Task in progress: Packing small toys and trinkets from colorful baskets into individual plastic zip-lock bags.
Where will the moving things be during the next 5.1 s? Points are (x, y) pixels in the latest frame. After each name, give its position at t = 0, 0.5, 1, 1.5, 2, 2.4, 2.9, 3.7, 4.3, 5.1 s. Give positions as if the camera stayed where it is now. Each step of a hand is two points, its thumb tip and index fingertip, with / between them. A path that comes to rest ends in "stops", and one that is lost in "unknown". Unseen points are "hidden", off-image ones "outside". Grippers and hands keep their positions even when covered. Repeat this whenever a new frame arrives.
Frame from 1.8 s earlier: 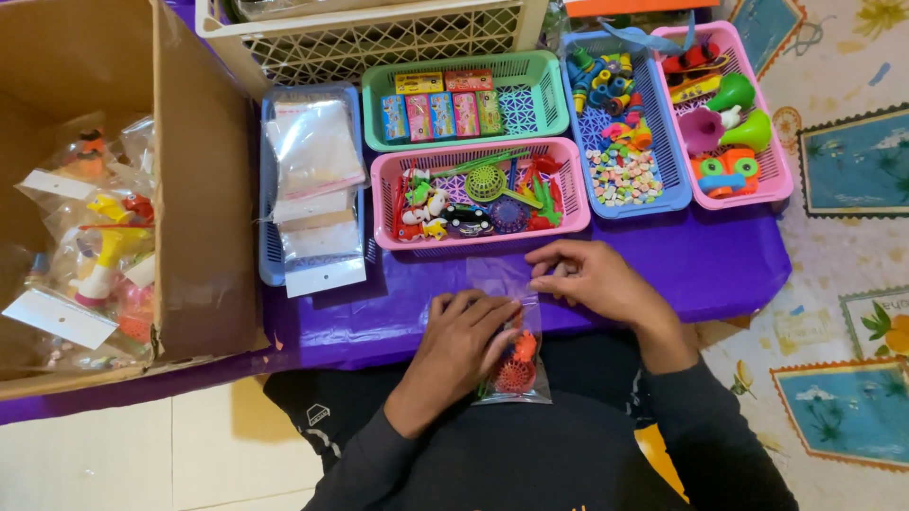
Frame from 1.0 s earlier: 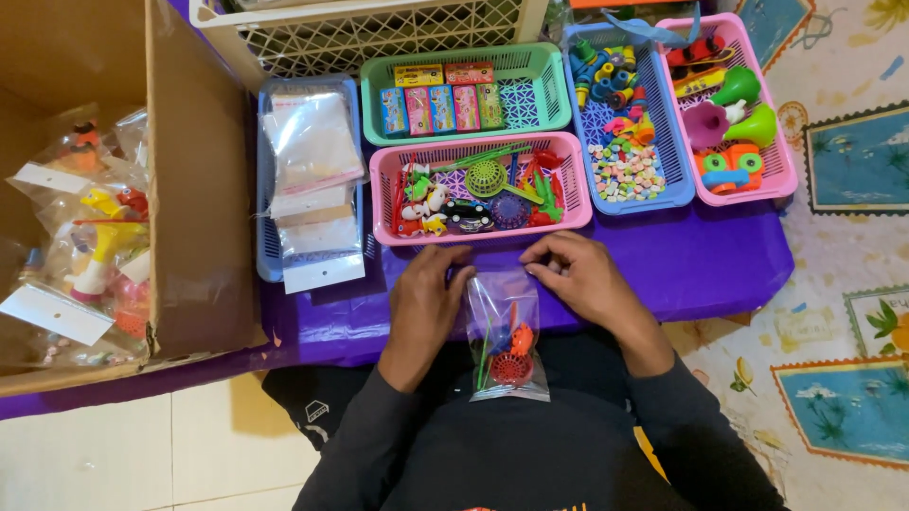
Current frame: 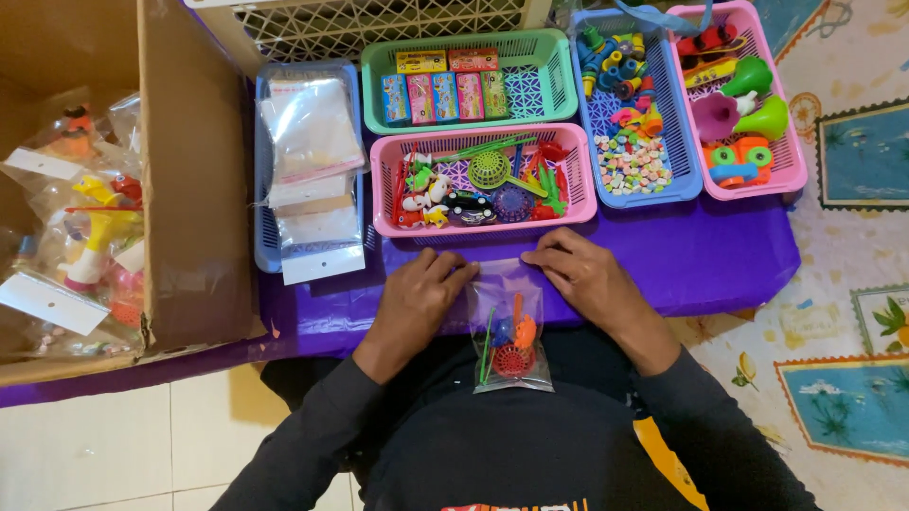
left hand: (461, 276)/(472, 274) (465, 280)/(468, 279) (466, 282)/(466, 280) (463, 278)/(466, 278) (464, 282)/(468, 278) (446, 300)/(471, 262) (451, 304)/(470, 264) (485, 323)/(492, 274) (462, 319)/(471, 273) (467, 302)/(470, 276)
right hand: (540, 262)/(526, 262) (538, 266)/(526, 265) (540, 269)/(531, 268) (537, 274)/(527, 272) (539, 284)/(530, 278) (564, 290)/(529, 266) (568, 283)/(496, 269) (569, 286)/(517, 268) (566, 287)/(516, 268) (545, 274)/(507, 282)

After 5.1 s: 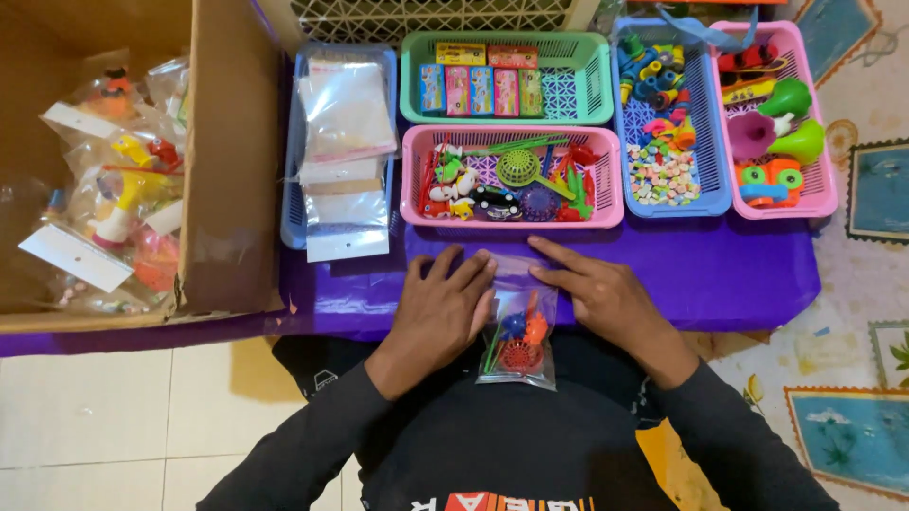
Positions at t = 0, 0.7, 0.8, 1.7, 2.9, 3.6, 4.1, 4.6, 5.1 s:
clear plastic bag of small toys with red scoop: (518, 326) (519, 323) (524, 323) (505, 313) (473, 301) (320, 252) (138, 215) stops
left hand: (491, 294)/(495, 268) (503, 289)/(493, 272) (505, 288)/(495, 272) (504, 263)/(500, 255) (491, 316)/(478, 291) (207, 272)/(170, 293) (204, 267)/(172, 291) (204, 265)/(176, 287) (220, 252)/(187, 287)
right hand: (570, 273)/(532, 278) (552, 279)/(537, 270) (559, 277)/(546, 274) (532, 270)/(528, 272) (505, 259)/(493, 234) (314, 240)/(319, 226) (115, 135)/(191, 148) (189, 144)/(152, 102) (354, 187)/(345, 175)

